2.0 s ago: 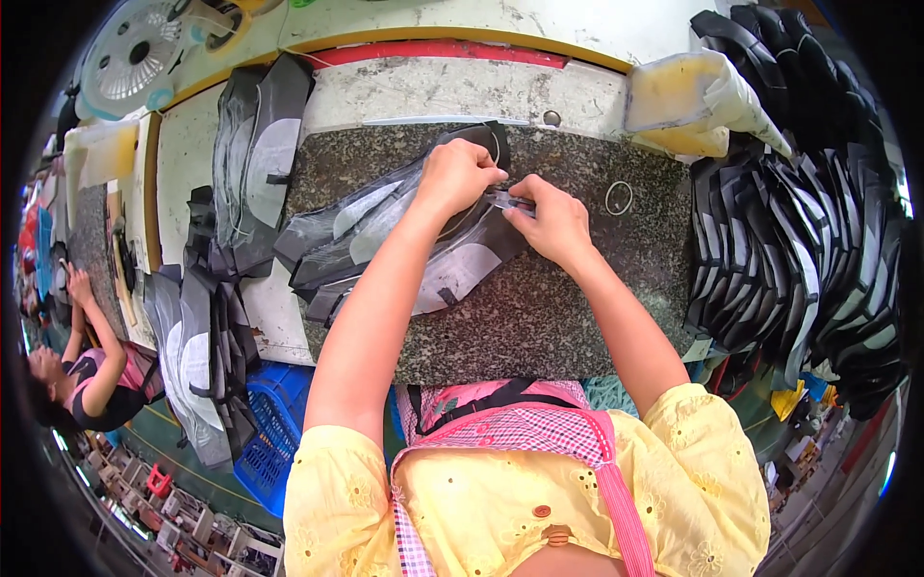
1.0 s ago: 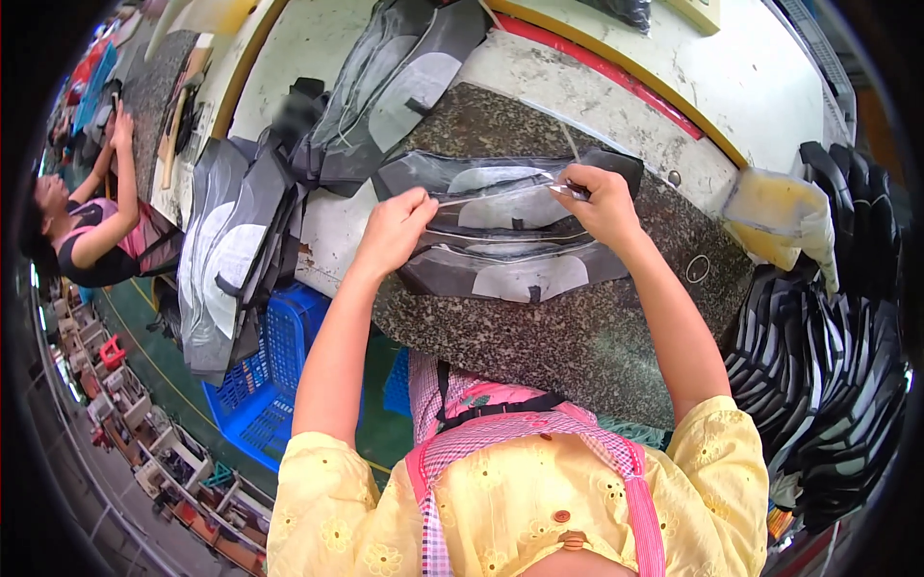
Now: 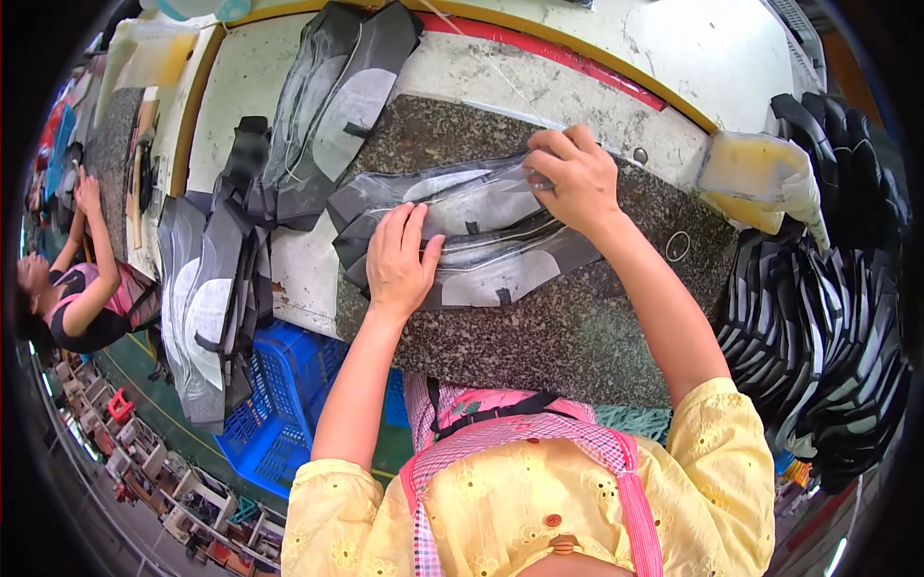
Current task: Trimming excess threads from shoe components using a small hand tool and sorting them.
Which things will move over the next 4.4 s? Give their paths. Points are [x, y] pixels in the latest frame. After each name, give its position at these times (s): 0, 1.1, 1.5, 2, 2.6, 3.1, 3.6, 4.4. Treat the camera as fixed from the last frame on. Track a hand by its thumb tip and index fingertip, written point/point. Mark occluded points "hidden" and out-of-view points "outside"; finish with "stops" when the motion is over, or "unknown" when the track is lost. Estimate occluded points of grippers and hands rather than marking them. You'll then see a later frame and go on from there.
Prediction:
metal thread snips: [540, 179] [533, 144] [582, 162] [566, 145] [581, 162] [580, 163] [617, 108] [552, 168]
thin white cord: [484, 176] [525, 89] [516, 105] [514, 86] [535, 129] [522, 88] [551, 91] [457, 142]
left hand: [439, 237]/[422, 205] [516, 200]/[518, 170] [542, 114]/[518, 115] [548, 111]/[532, 114] [545, 113]/[536, 109] [553, 110]/[544, 108] [602, 188]/[603, 198] [405, 197]/[416, 216]
right hand: [534, 176]/[534, 167] [536, 154]/[545, 142] [574, 170]/[596, 143] [566, 155]/[579, 146] [580, 169]/[591, 157] [574, 169]/[586, 158] [607, 131]/[607, 110] [550, 159]/[556, 133]

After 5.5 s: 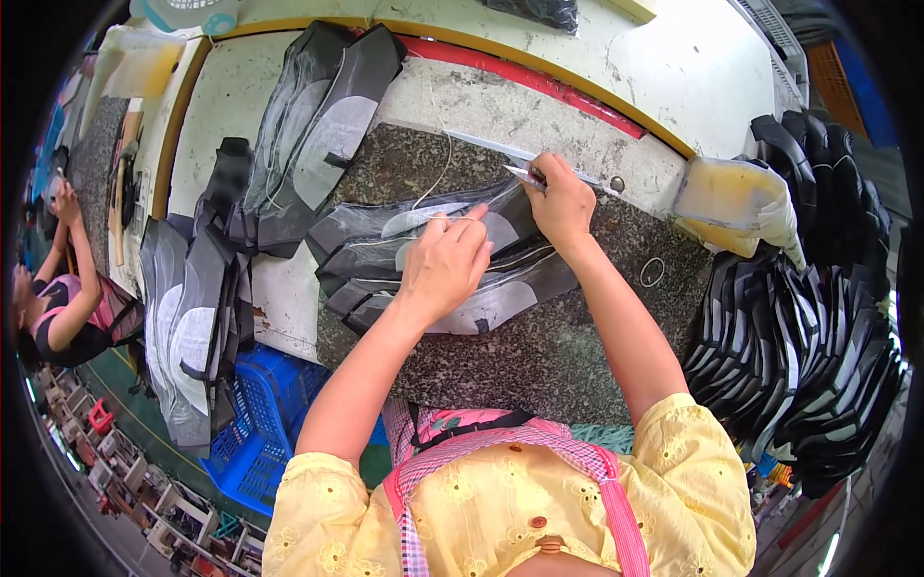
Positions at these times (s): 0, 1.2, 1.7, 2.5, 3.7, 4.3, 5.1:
metal thread snips: [527, 176] [472, 336] [476, 350] [561, 195] [536, 183] [531, 158] [584, 167]
small bunch of gray shoe panels: [484, 299] [451, 362] [497, 365] [475, 310] stops
gray shoe panel with black tab: hidden [445, 240] [446, 230] [432, 230] [438, 226] [417, 226] [448, 220]
thin white cord: [445, 166] [376, 170] [372, 180] [449, 219] [459, 196] [504, 183] hidden
left hand: [485, 246]/[476, 241] [381, 207]/[376, 215] [380, 205]/[375, 211] [373, 235]/[376, 246] [398, 227]/[396, 198] [485, 223]/[491, 190] [466, 222]/[448, 201]
right hand: [524, 179]/[534, 171] [489, 330]/[485, 310] [492, 344]/[497, 324] [522, 214]/[525, 219] [530, 193]/[535, 176] [524, 174]/[536, 165] [583, 172]/[591, 173]

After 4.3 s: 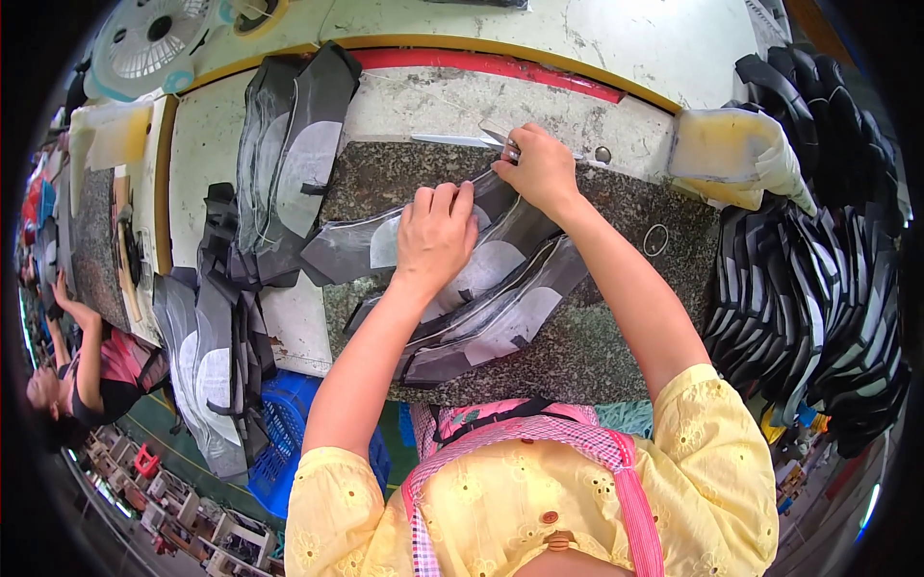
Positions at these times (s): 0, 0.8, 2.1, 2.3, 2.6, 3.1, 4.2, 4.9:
metal thread snips: [504, 146] [561, 143] [662, 244] stops
small bunch of gray shoe panels: [484, 310] [484, 310] [465, 327] [381, 275] [337, 237] [378, 379] [368, 356] [284, 453]
gray shoe panel with black tab: [404, 235] [432, 224] [350, 188] [333, 196] [314, 215] hidden hidden hidden
stack of corded gray shoe panels: [293, 159] [293, 159] [293, 159] [293, 159] [297, 135] [277, 240] [313, 306] [284, 470]
fanned stack of gray shoe panels: [209, 361] [209, 361] [209, 361] [209, 361] [209, 361] [209, 361] [293, 337] [288, 510]
left hand: [471, 219]/[469, 186] [451, 223]/[428, 205] [337, 263]/[340, 249] [284, 216]/[271, 216] [277, 171]/[250, 178] [298, 386]/[241, 334] [256, 285]/[257, 274] [257, 474]/[258, 470]
right hand: [503, 163]/[513, 151] [562, 149]/[572, 148] [484, 342]/[459, 310] [392, 287]/[357, 264] [353, 222]/[367, 160] [366, 405]/[385, 275] [335, 350]/[345, 318] [273, 510]/[235, 447]

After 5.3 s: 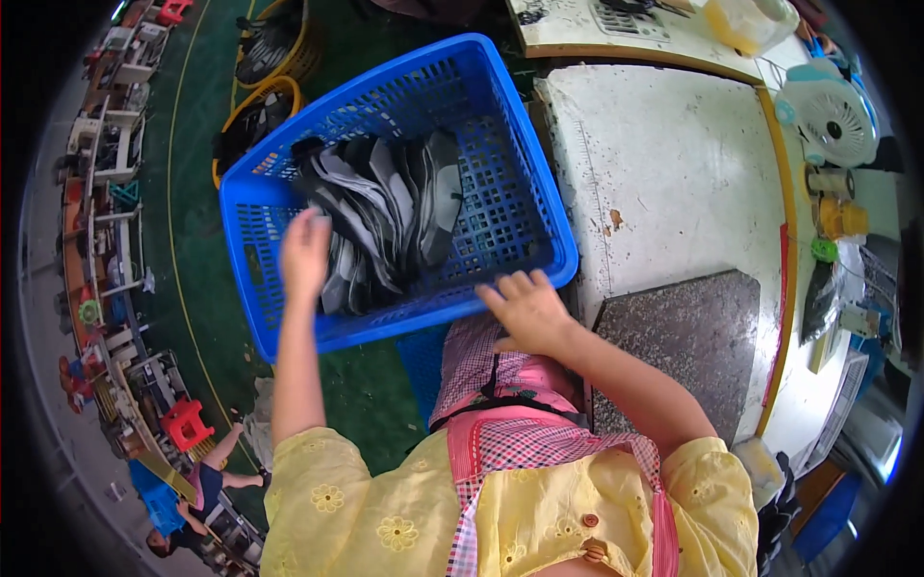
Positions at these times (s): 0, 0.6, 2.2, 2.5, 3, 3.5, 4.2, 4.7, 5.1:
large stack of gray and black shoe panels: [721, 547] [721, 547] outside outside outside [780, 502] [734, 399] [709, 375] [712, 375]
gray shoe panel with black backing: hidden hidden hidden hidden hidden hidden [736, 408] [685, 415] [700, 422]
thin white cord: hidden hidden hidden hidden hidden hidden [789, 327] [789, 327] [764, 310]
left hand: [322, 225]/[314, 216] [468, 206]/[472, 180] outside outside unknown
right hand: [487, 336]/[483, 291] [478, 336]/[484, 320] outside outside outside outside/[747, 576] [729, 433]/[759, 395] [764, 409]/[771, 398] [742, 326]/[748, 327]

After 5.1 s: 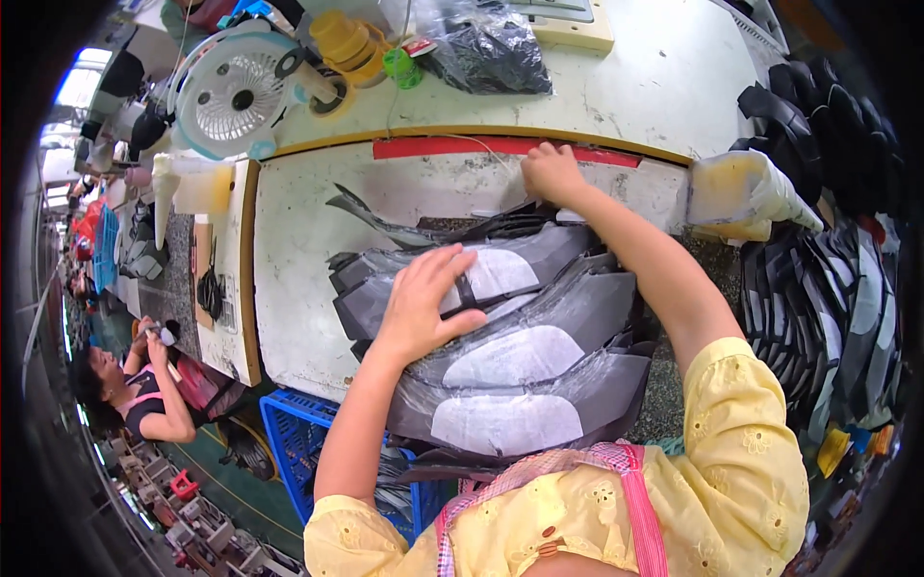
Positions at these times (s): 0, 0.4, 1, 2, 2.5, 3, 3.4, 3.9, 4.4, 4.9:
gray shoe panel with black backing: [505, 411] [506, 390] [487, 409] [473, 428] [473, 395] [494, 388] [488, 390] [509, 382] stops
thin white cord: [498, 156] [786, 167] [551, 287] [520, 392] [447, 381] [473, 370] [537, 367] [581, 342] [570, 264] [596, 299]
left hand: [478, 307]/[469, 257] [421, 258]/[400, 264] [407, 275]/[387, 277] [436, 445]/[449, 436] [396, 361]/[383, 372] [413, 358]/[394, 365] [499, 384]/[505, 370] [539, 381]/[546, 364] [542, 380]/[556, 357] [575, 287]/[600, 282]
right hand: [524, 182]/[531, 167] [827, 189]/[816, 190] [499, 376]/[493, 342] [545, 416]/[540, 421] [531, 362]/[537, 364] [558, 354]/[565, 351] [564, 348]/[572, 345] [593, 332]/[599, 324] [570, 331]/[572, 311] [677, 299]/[689, 281]

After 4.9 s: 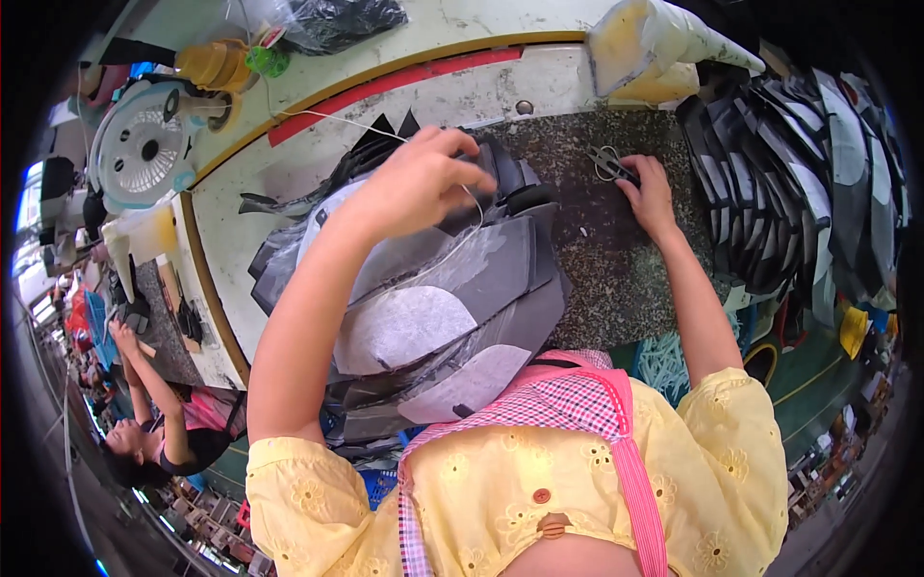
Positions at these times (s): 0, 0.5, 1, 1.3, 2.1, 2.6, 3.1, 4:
metal thread snips: [614, 166] [570, 174] [531, 182] [507, 116] [610, 266] [496, 286] [366, 248] [451, 191]
large stack of gray and black shoe panels: [419, 288] [419, 288] [419, 288] [419, 288] [409, 281] [393, 298] [323, 422] [350, 343]
gray shoe panel with black backing: [426, 310] [426, 310] [426, 310] [426, 310] [408, 301] [210, 291] [245, 363] [157, 438]
thin white cord: [474, 202] [475, 206] [469, 188] [479, 154] [562, 222] [466, 205] hidden hidden
left hand: [460, 198]/[485, 184] [455, 194]/[459, 189] [450, 191]/[449, 182] [460, 187]/[455, 181] [524, 282]/[524, 263] [150, 356]/[153, 356] [244, 374]/[243, 379] [135, 470]/[142, 475]
right hand: [620, 187]/[627, 164] [571, 194]/[571, 156] [543, 191]/[548, 175] [494, 164]/[431, 122] [592, 255]/[581, 261] [493, 279]/[491, 274] [369, 244]/[358, 228] [425, 204]/[429, 208]

